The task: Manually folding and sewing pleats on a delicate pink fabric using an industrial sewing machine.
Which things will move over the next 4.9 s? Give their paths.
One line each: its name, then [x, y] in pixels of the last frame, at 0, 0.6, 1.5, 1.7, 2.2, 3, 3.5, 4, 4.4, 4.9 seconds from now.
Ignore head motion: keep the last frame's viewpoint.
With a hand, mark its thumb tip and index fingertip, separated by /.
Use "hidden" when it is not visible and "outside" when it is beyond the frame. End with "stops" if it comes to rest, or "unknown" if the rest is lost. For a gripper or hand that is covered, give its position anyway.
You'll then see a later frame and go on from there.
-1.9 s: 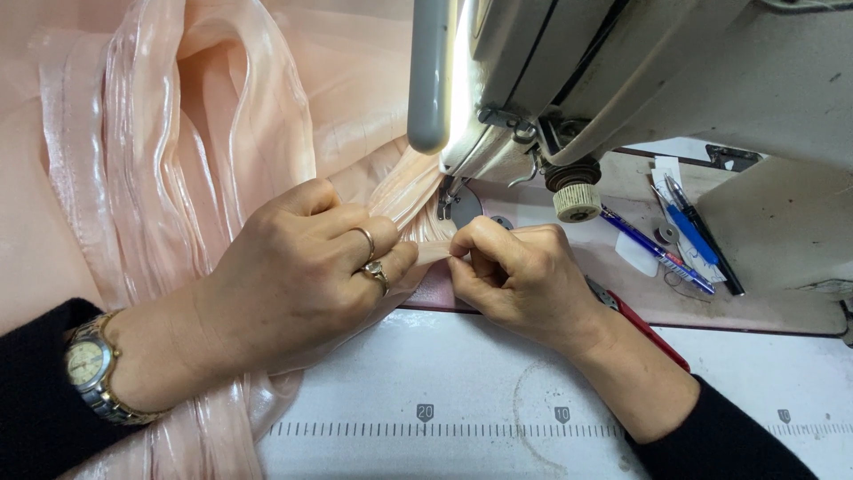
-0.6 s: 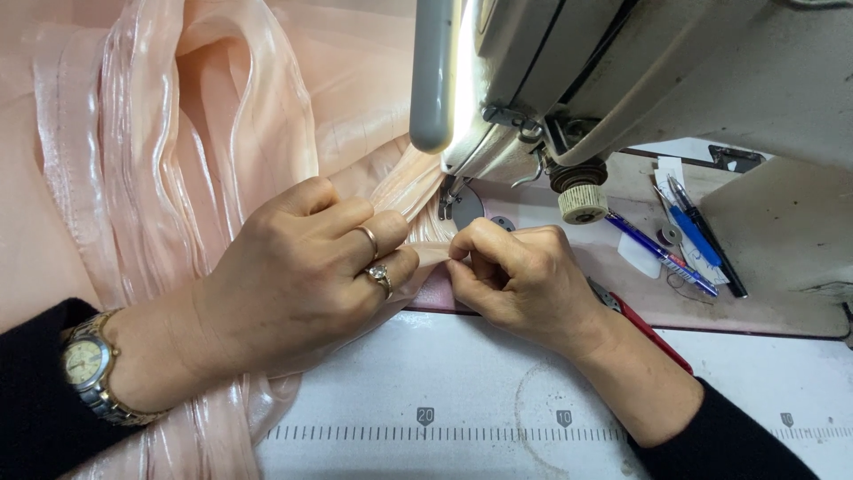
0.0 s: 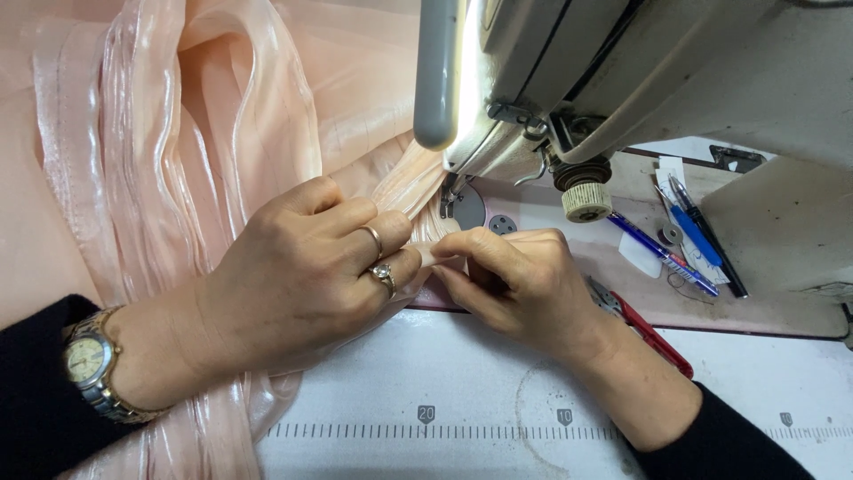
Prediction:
left hand: [433, 250]/[385, 263] [441, 280]/[385, 266] [438, 257]/[384, 264] [437, 257]/[380, 269] [436, 254]/[382, 268] [426, 286]/[391, 301] [417, 293]/[399, 307] [419, 297]/[398, 310] stops
right hand: [436, 269]/[438, 253] [440, 266]/[440, 260] [441, 268]/[443, 265] [437, 270]/[444, 266] [439, 270]/[443, 265] [450, 262]/[444, 252] [462, 254]/[457, 245] [457, 258]/[452, 253] [458, 259]/[446, 250] [458, 260]/[445, 249]

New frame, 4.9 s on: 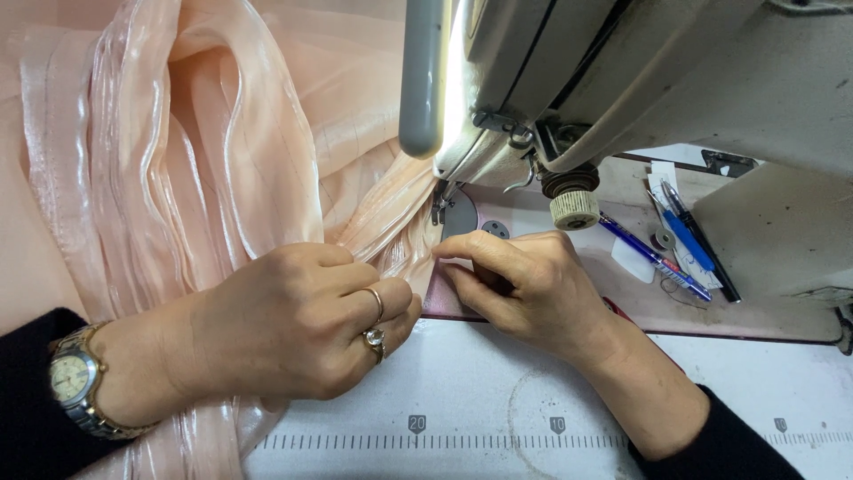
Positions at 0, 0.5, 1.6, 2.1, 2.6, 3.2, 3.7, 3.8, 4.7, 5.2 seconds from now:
left hand: [409, 303]/[382, 321] [413, 305]/[390, 313] [403, 285]/[369, 304] [425, 286]/[383, 293] [426, 286]/[378, 303] [420, 294]/[371, 311] [421, 295]/[373, 311] [422, 297]/[375, 311] [422, 300]/[366, 321] [424, 305]/[369, 324]
right hand: [450, 268]/[437, 257] [433, 297]/[421, 275] [421, 298]/[427, 289] [421, 297]/[430, 292] [420, 297]/[431, 295] [422, 298]/[432, 300] [421, 298]/[433, 303] [420, 297]/[434, 302] [439, 272]/[436, 268] [443, 268]/[436, 265]

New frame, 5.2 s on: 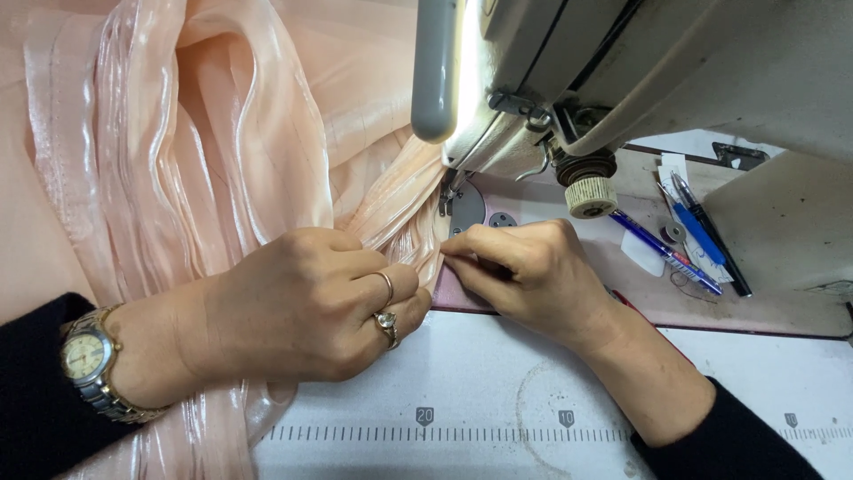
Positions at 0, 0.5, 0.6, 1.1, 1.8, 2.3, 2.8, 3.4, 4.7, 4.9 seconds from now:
left hand: [434, 295]/[378, 314] [435, 299]/[374, 319] [435, 300]/[376, 318] [435, 296]/[379, 314] [438, 298]/[390, 312] [433, 299]/[385, 311] [430, 300]/[385, 319] [425, 294]/[382, 319] [409, 337]/[399, 300] [400, 325]/[402, 294]
right hand: [451, 260]/[445, 256] [461, 239]/[456, 242] [458, 242]/[452, 242] [434, 284]/[437, 280] [431, 297]/[429, 293] [443, 275]/[437, 267] [464, 244]/[452, 236] [448, 269]/[446, 262] [436, 311]/[477, 328] [438, 312]/[464, 325]

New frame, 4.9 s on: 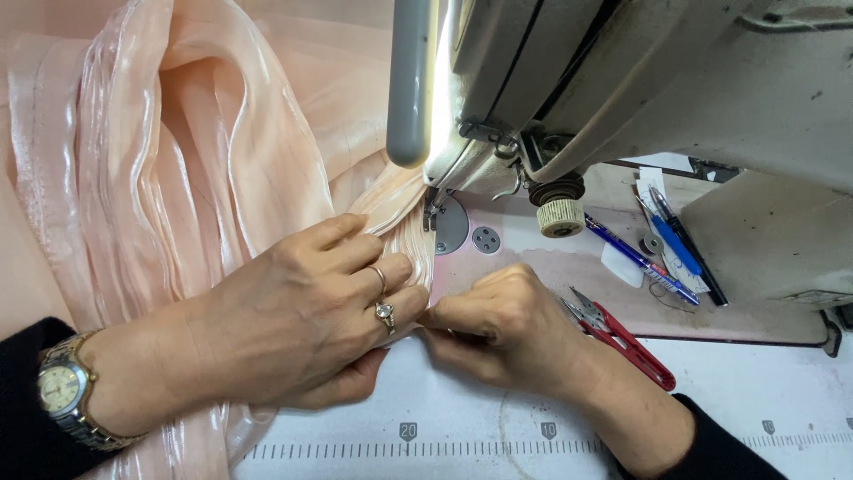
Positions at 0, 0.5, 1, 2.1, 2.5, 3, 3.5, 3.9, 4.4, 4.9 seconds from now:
left hand: [386, 340]/[387, 309] [385, 363]/[380, 311] [386, 286]/[382, 292] [392, 316]/[400, 290] [377, 339]/[410, 285] [374, 353]/[427, 284] [379, 345]/[430, 287] [376, 338]/[433, 277] [379, 333]/[433, 276] [384, 336]/[427, 276]
right hand: [424, 326]/[450, 339] [424, 323]/[470, 340] [421, 327]/[444, 337] [421, 323]/[435, 332] [420, 323]/[446, 339] [422, 323]/[451, 338] [422, 322]/[460, 338] [424, 309]/[458, 328] [425, 308]/[453, 327] [423, 311]/[450, 328]

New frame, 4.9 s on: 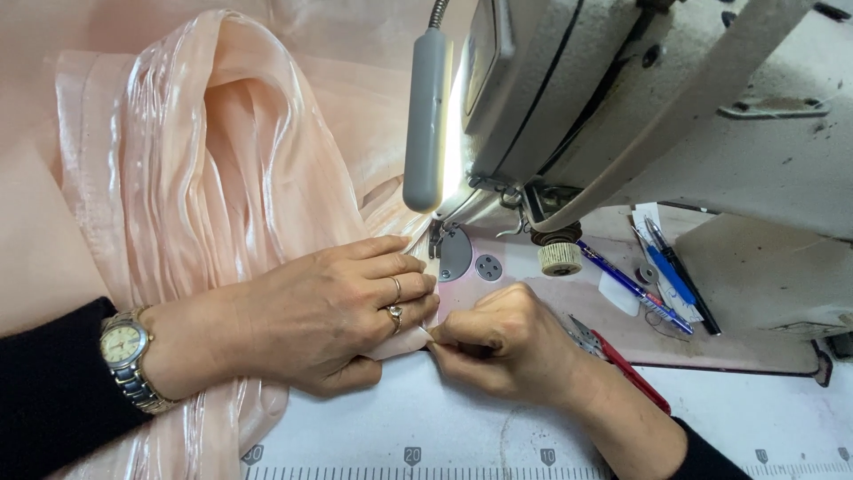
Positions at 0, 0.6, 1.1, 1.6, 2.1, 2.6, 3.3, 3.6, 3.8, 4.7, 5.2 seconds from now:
left hand: [389, 364]/[431, 306] [391, 364]/[436, 304] [385, 364]/[436, 305] [390, 362]/[438, 304] [389, 358]/[437, 302] [392, 355]/[438, 301] [404, 343]/[437, 303] [403, 334]/[440, 294] [401, 331]/[441, 290] stops
right hand: [427, 340]/[452, 357] [429, 336]/[461, 355] [431, 337]/[457, 354] [431, 336]/[467, 359] [432, 336]/[461, 356] [432, 334]/[452, 349] [432, 335]/[451, 350] [434, 325]/[446, 337] [436, 322]/[444, 333] [434, 319]/[461, 336] [432, 315]/[460, 332]

